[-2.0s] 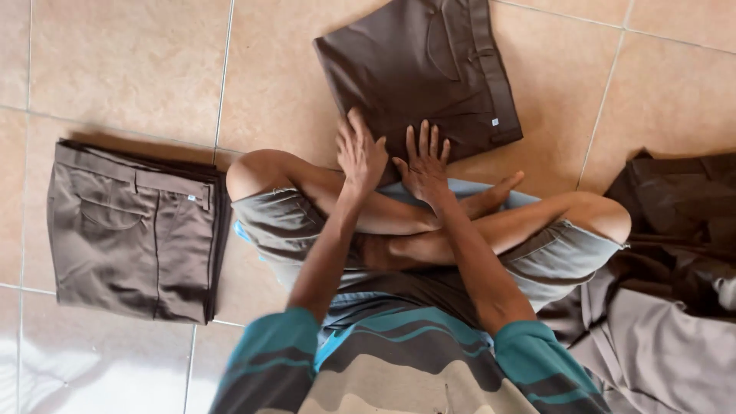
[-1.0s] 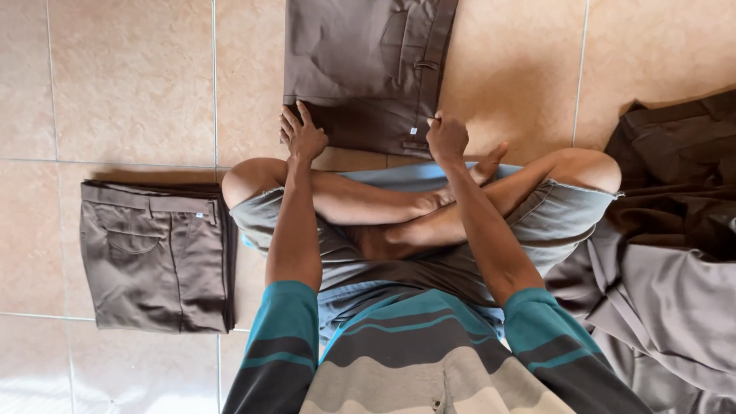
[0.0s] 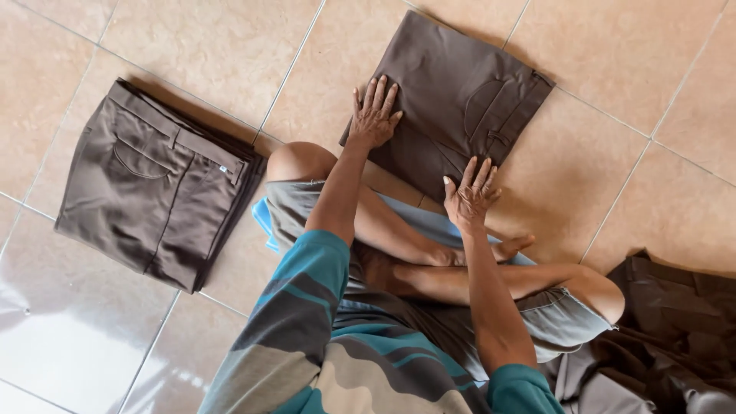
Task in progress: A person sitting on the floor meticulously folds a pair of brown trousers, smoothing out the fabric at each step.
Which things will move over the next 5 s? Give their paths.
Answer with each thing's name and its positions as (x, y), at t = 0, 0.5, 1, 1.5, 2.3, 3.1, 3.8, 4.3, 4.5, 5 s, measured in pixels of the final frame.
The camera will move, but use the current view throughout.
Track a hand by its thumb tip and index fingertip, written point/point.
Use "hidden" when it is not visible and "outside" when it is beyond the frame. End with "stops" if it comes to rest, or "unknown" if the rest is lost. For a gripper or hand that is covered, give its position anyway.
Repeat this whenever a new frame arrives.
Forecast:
folded brown trousers: (449, 106) (449, 106) (449, 106) (449, 106) (449, 106) (449, 106) (449, 106) (449, 106) (463, 127) (462, 128)
left hand: (402, 110)/(396, 83) (371, 109)/(359, 95) (385, 130)/(371, 103) (388, 148)/(386, 115) (377, 129)/(362, 115) (394, 137)/(390, 102) (387, 133)/(372, 110) (386, 125)/(365, 116) (386, 123)/(362, 115) (389, 124)/(372, 108)
right hand: (446, 177)/(476, 157) (485, 175)/(508, 175) (508, 176)/(541, 171) (500, 170)/(519, 163) (498, 171)/(512, 170) (501, 169)/(522, 154) (502, 169)/(522, 168) (503, 169)/(513, 175) (508, 163)/(520, 174) (500, 158)/(517, 160)

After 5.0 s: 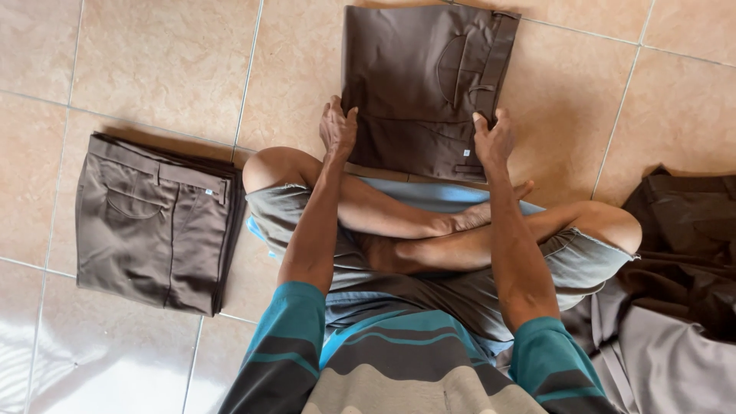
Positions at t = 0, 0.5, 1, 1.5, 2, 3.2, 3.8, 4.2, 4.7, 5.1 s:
folded brown trousers: (423, 92) (389, 83) (129, 144) (92, 245) (143, 235) (183, 214) stops
loose brown trousers: (676, 356) (676, 356) (676, 356) (676, 356) (676, 356) (676, 356) (676, 356) outside outside outside
left hand: (357, 109)/(336, 98) (320, 98)/(310, 98) (45, 208)/(43, 225) (116, 317)/(128, 325) (172, 296)/(176, 304) (554, 166)/(549, 135) (689, 348)/outside (706, 333)/(689, 297) (673, 293)/(690, 276) (724, 144)/(734, 131)
right hand: (477, 113)/(496, 111) (455, 68)/(468, 65) (212, 48)/(233, 47) (146, 182)/(145, 161) (213, 192)/(201, 173) (708, 249)/outside (671, 379)/outside (641, 326)/(641, 321) (646, 303)/outside (693, 178)/(722, 165)

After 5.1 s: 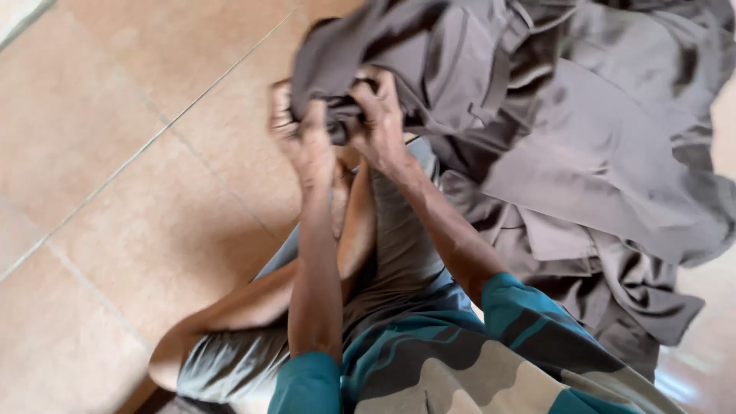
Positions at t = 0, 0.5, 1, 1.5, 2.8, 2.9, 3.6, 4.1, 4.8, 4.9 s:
loose brown trousers: (431, 75) (185, 181) (196, 191) (171, 211) (166, 259) (172, 258) (166, 282) (198, 260) (180, 276) (152, 300)
left hand: (317, 102)/(308, 94) (172, 272)/(168, 280) (235, 218)/(219, 217) (157, 249)/(154, 245) (186, 263)/(124, 258) (187, 243)/(125, 244) (177, 221)/(147, 222) (239, 235)/(236, 231) (247, 236)/(204, 224) (249, 240)/(202, 222)
right hand: (352, 117)/(347, 99) (248, 234)/(217, 218) (321, 166)/(313, 145) (268, 194)/(267, 187) (272, 205)/(261, 168) (287, 207)/(273, 177) (300, 271)/(298, 266) (248, 197)/(254, 180) (263, 204)/(250, 194) (255, 216)/(239, 207)

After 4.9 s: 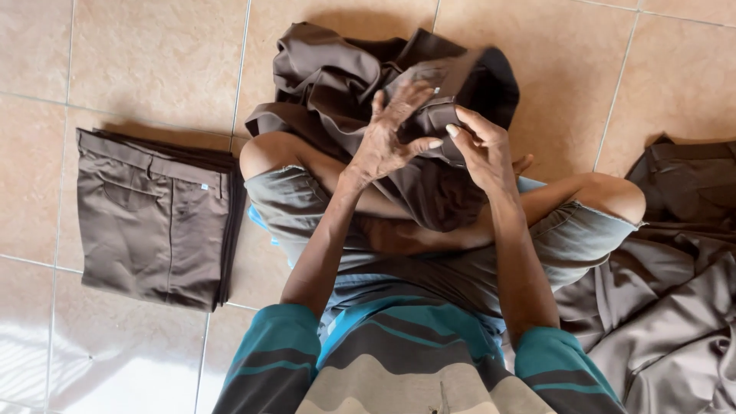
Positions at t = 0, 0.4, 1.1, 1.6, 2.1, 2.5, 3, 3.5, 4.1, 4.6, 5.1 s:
loose brown trousers: (391, 117) (381, 114) (386, 116) (378, 113) (395, 103) (390, 99) (377, 95) (366, 98) (433, 69) (453, 61) (452, 69)
left hand: (443, 145)/(432, 90) (441, 155)/(442, 119) (371, 76)/(371, 80) (310, 40)/(314, 59) (457, 128)/(459, 111) (447, 118)/(454, 105) (448, 139)/(449, 114) (522, 112)/(527, 78) (341, 7)/(341, 1) (296, 79)/(297, 94) (256, 82)/(258, 92)
right hand: (455, 130)/(454, 109) (453, 150)/(452, 135) (447, 141)/(458, 122) (437, 212)/(450, 205) (463, 142)/(465, 119) (459, 152)/(459, 145) (455, 127)/(460, 119) (305, 143)/(300, 123) (416, 127)/(409, 111) (457, 150)/(466, 137) (475, 133)/(502, 105)

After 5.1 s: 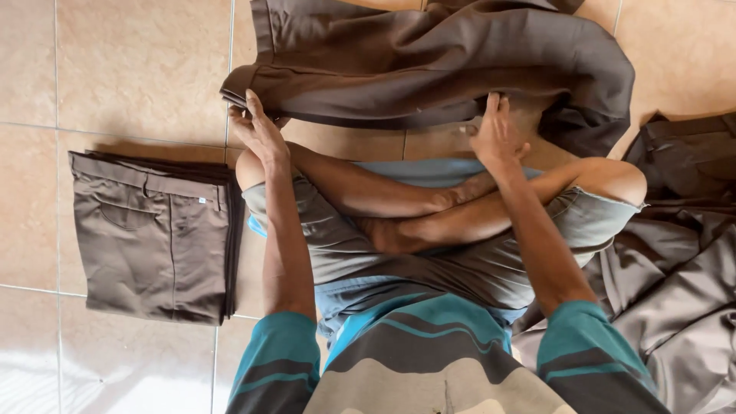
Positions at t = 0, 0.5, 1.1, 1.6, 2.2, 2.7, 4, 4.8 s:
loose brown trousers: (443, 63) (433, 61) (430, 67) (412, 59) (420, 94) (424, 107) (426, 87) (416, 70)
left hand: (247, 93)/(250, 102) (240, 94)/(243, 104) (229, 93)/(237, 109) (214, 89)/(214, 94) (222, 96)/(220, 101) (223, 97)/(222, 103) (220, 102)/(210, 111) (350, 64)/(367, 41)
right hand: (471, 125)/(495, 95) (526, 73)/(515, 55) (464, 118)/(481, 95) (577, 107)/(570, 87) (441, 126)/(433, 108) (434, 151)/(419, 158) (471, 128)/(467, 125) (455, 93)/(454, 70)

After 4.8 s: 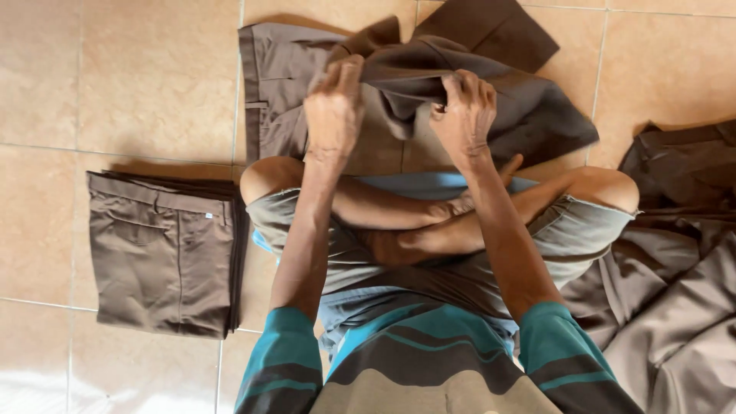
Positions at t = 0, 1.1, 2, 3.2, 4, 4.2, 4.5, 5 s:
loose brown trousers: (408, 86) (420, 24) (370, 83) (359, 88) stops
left hand: (346, 82)/(361, 61) (244, 39)/outside (337, 133)/(332, 103) (320, 140)/(315, 103) stops
right hand: (447, 107)/(445, 86) (597, 61)/(597, 27) (466, 154)/(468, 138) (487, 113)/(493, 99) (474, 112)/(500, 101) (483, 103)/(506, 107) (478, 124)/(503, 100) (485, 104)/(506, 102)

